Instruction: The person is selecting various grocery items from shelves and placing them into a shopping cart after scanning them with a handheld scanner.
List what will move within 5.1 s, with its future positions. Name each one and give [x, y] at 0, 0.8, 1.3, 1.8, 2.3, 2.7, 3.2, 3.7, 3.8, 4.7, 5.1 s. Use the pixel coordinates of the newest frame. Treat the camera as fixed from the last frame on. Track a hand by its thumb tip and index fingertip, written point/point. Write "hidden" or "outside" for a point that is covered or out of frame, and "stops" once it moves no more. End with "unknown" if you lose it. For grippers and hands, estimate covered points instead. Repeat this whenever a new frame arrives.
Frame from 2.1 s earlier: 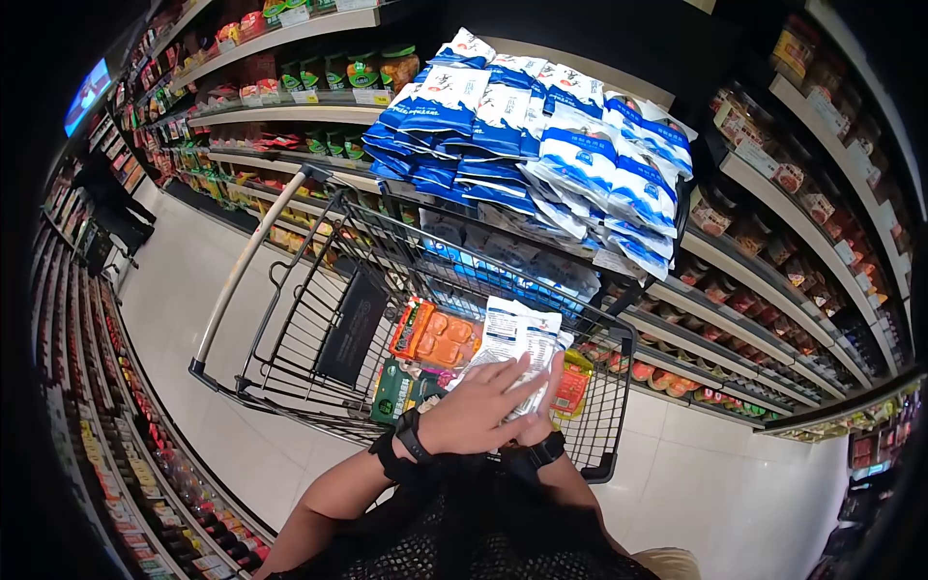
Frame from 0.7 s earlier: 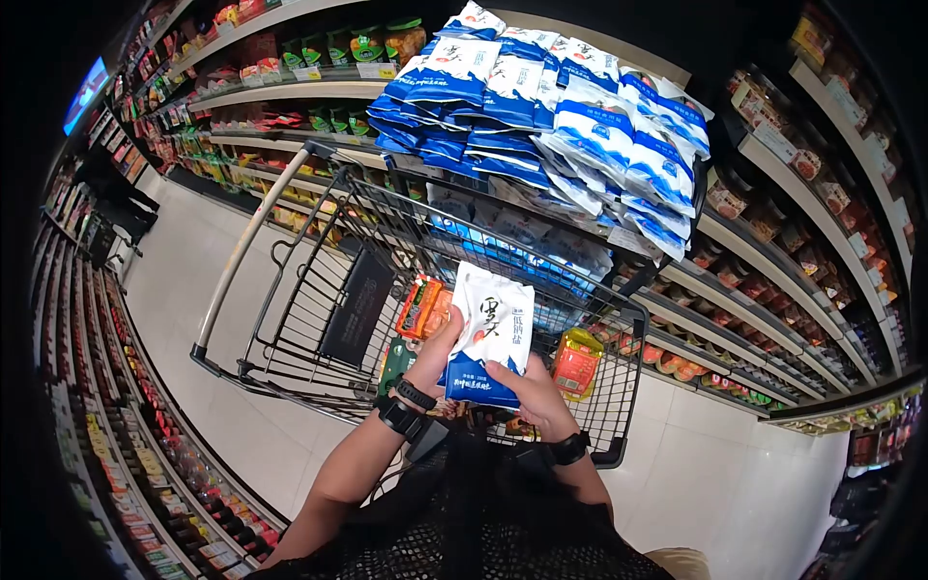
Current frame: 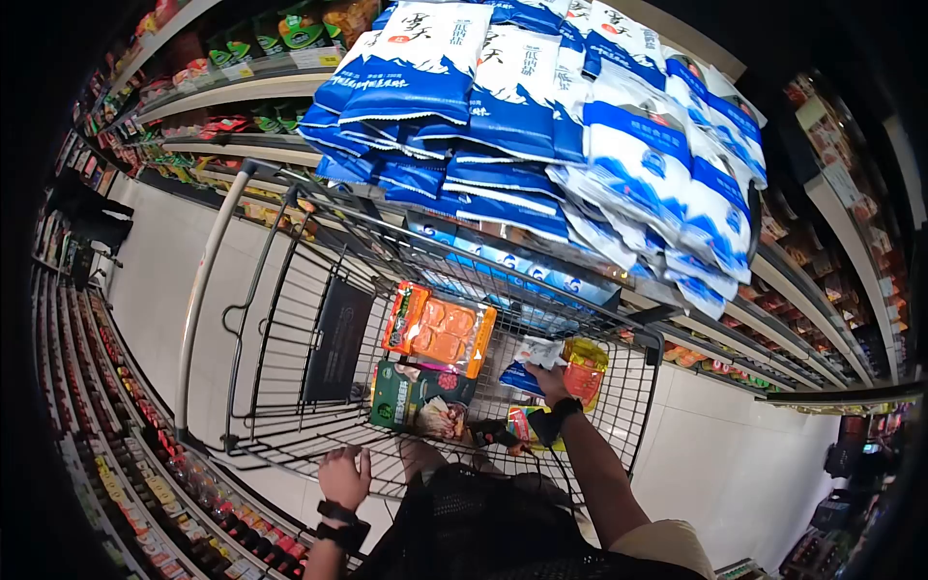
white and dark blue low-sodium salt bags: [532, 365] [511, 360] [516, 355] [508, 353] stops
white and dark blue low-sodium salt bags: [420, 61] [420, 61] [420, 61] [420, 61] [420, 61] [420, 61] [397, 64] [506, 37] [506, 73] outside [667, 467]
left hand: [366, 447]/[360, 445] [362, 454]/[361, 455] [362, 456]/[363, 456] [363, 453]/[364, 453] [360, 461]/[359, 462] [358, 473]/[354, 474] [359, 467]/[352, 471] [357, 472]/[351, 475] [357, 473]/[352, 475] [360, 482]/[354, 481] [438, 519]/[437, 479]
right hand: [526, 359]/[529, 352] [512, 348]/[533, 347] [527, 340]/[532, 346] [517, 339]/[524, 335] [492, 346]/[512, 322] [487, 361]/[460, 303] [378, 58]/[470, 21] [496, 9]/[509, 19] [502, 35]/[524, 38] outside [700, 470]/[668, 451]

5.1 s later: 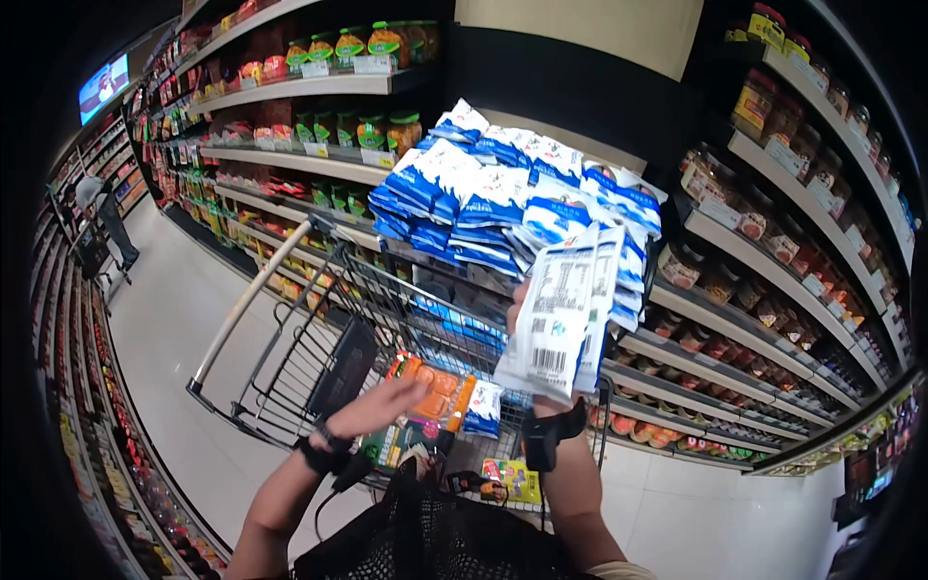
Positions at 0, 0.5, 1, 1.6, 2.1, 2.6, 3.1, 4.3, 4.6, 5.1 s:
white and dark blue low-sodium salt bags: [563, 316] [522, 398] [479, 389] [464, 380] [489, 400] stops
left hand: [424, 397]/[426, 387] [517, 415]/[456, 356] [478, 390]/[483, 381] [444, 361]/[458, 370] [458, 384]/[466, 394] [473, 376]/[452, 379] [459, 365]/[465, 373] [462, 402]/[459, 399] [461, 399]/[457, 396] [459, 397]/[453, 391]
right hand: [572, 295]/[551, 287] [522, 418]/[492, 412] [523, 363]/[485, 365] [468, 400]/[469, 376] [504, 378]/[509, 364] [502, 382]/[508, 365] [514, 379]/[515, 366] stops

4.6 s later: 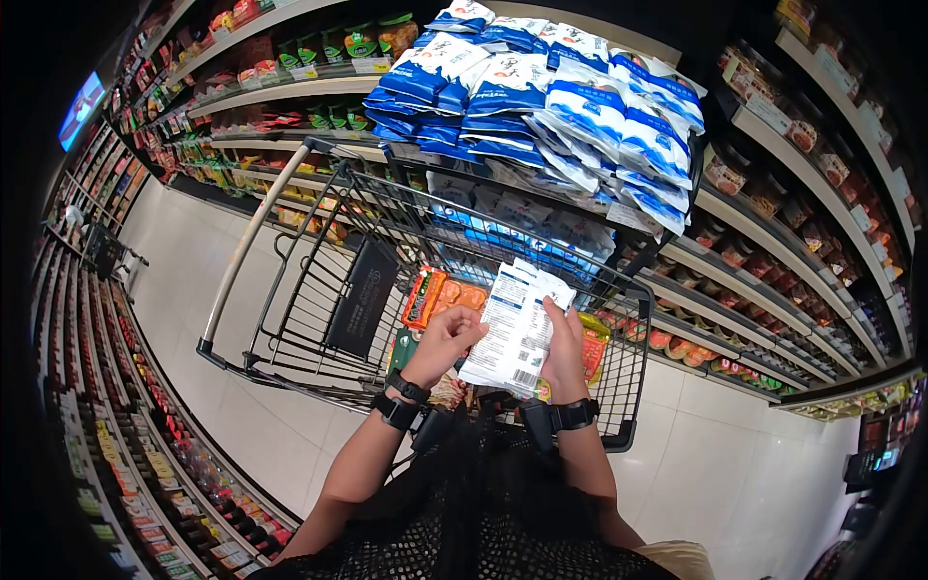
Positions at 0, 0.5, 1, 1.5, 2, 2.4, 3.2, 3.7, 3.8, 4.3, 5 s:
white and dark blue low-sodium salt bags: [518, 329] [519, 327] [489, 321] [482, 322] [485, 323] [492, 316] [509, 308] [482, 332] [490, 337] [545, 328] [550, 318]
left hand: [487, 325]/[482, 321] [484, 323]/[478, 316] [478, 322]/[491, 301] [456, 352]/[487, 311] [458, 315]/[487, 311] [452, 286]/[496, 286] [463, 292]/[494, 289] [463, 312]/[474, 316] [446, 319]/[448, 317] [383, 352]/[380, 356] [376, 354]/[378, 358]
right hand: [548, 296]/[544, 288] [548, 297]/[546, 287] [521, 319]/[502, 300] [521, 313]/[518, 292] [503, 315]/[491, 307] [514, 309]/[498, 303] [543, 313]/[543, 297] [486, 338]/[477, 329] [493, 340]/[486, 332] [540, 336]/[545, 322] [524, 336]/[523, 314]

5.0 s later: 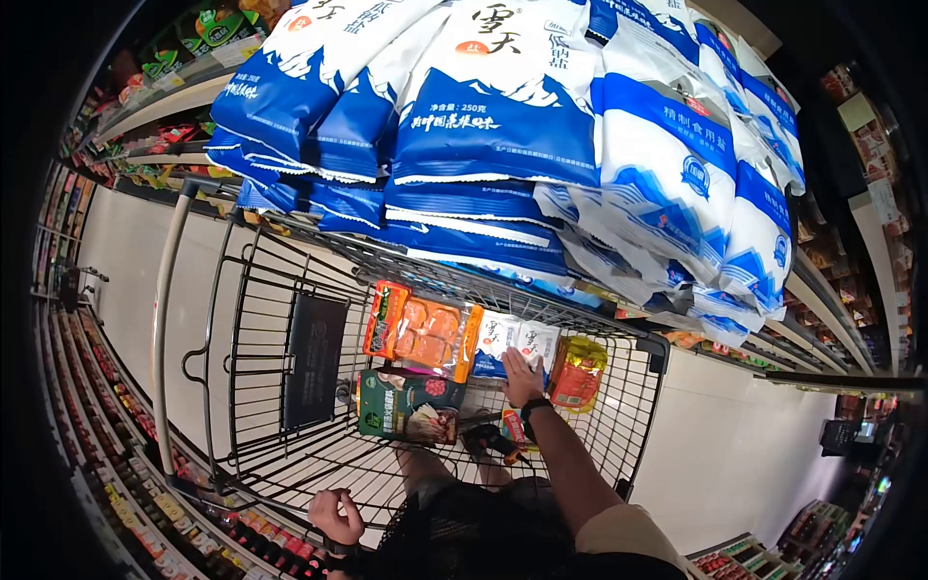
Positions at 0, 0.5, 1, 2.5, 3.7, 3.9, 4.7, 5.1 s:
white and dark blue low-sodium salt bags: [535, 352] [541, 350] [538, 344] [542, 424] stops
white refined salt bags with blue band: [667, 145] [667, 145] [667, 145] [667, 145] [700, 106] [688, 90] [810, 460] [521, 568]
left hand: [342, 492]/[345, 494] [345, 491]/[347, 492] [342, 505]/[345, 499] [338, 512]/[339, 517] [337, 510]/[337, 517] [339, 514]/[340, 522] [369, 535]/[366, 521] outside/[512, 565]
right hand: [506, 379]/[503, 352] [514, 378]/[534, 342] [512, 365]/[529, 338] [805, 201]/[787, 185] [745, 96]/[754, 178] [726, 132]/[749, 91] [807, 556]/[888, 423] outside

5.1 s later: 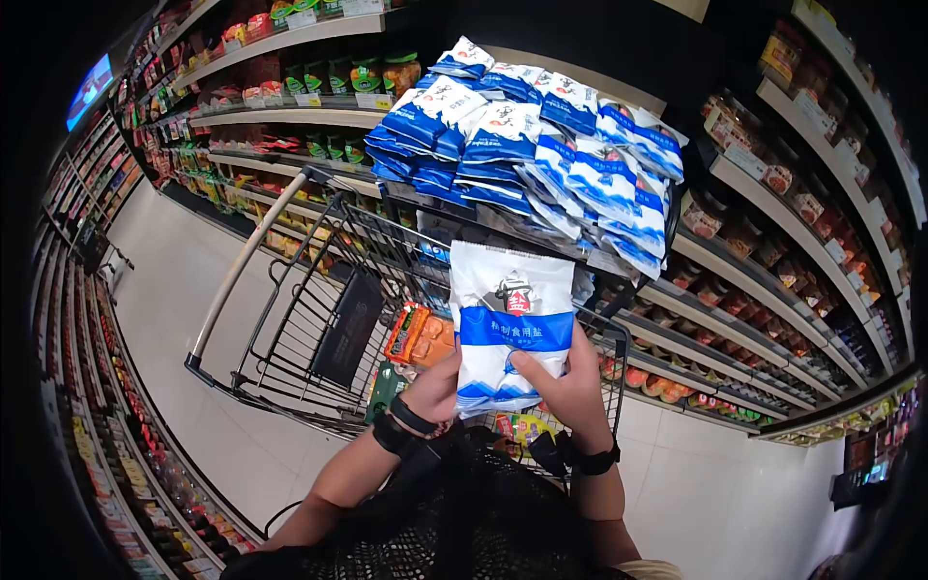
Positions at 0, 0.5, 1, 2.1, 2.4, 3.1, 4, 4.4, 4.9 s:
white refined salt bags with blue band: [512, 328] [495, 367] [492, 375] [512, 368] [507, 377] [523, 373] [509, 359] [493, 375] [517, 402]
left hand: [474, 344]/[505, 333] [463, 338]/[484, 339] [447, 346]/[480, 356] [471, 378]/[478, 358] [475, 394]/[489, 370] [456, 341]/[487, 352] [495, 355]/[506, 350] [482, 366]/[483, 365] [350, 386]/[351, 383]
right hand: [517, 354]/[533, 311] [508, 387]/[518, 356] [518, 387]/[512, 374] [536, 393]/[536, 365] [506, 396]/[512, 374] [567, 391]/[563, 365] [511, 400]/[517, 361] [499, 395]/[490, 387] [516, 403]/[512, 402]

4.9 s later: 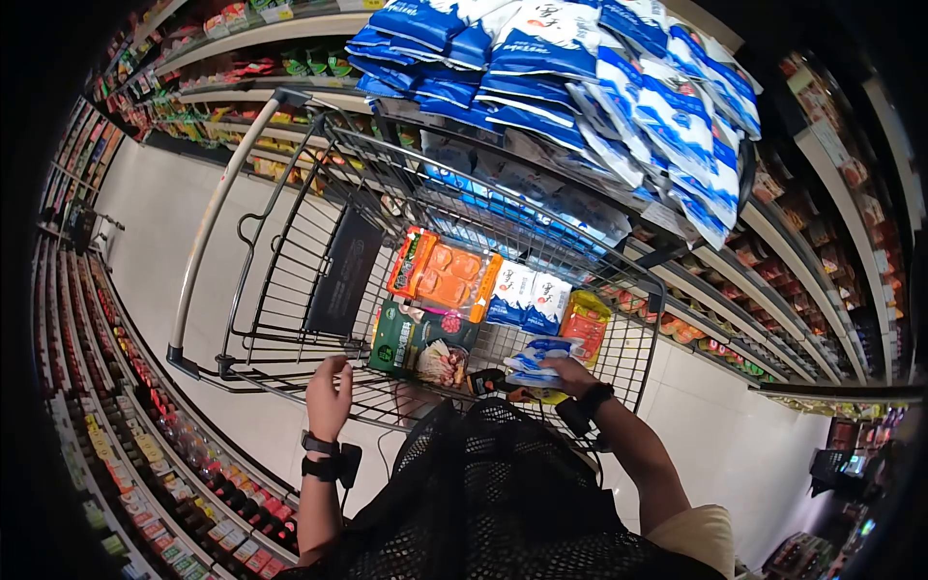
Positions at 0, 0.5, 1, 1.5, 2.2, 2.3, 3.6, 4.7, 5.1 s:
white refined salt bags with blue band: [541, 361] [490, 345] [491, 341] [492, 346] [490, 341] [493, 339] [495, 348] stops
right hand: [538, 359]/[534, 354] [499, 368]/[497, 363] [490, 366]/[503, 370] [494, 372]/[497, 378] [487, 333]/[487, 343] [488, 333]/[487, 342] [627, 366]/[657, 352] [605, 347]/[623, 337] [543, 368]/[553, 363]

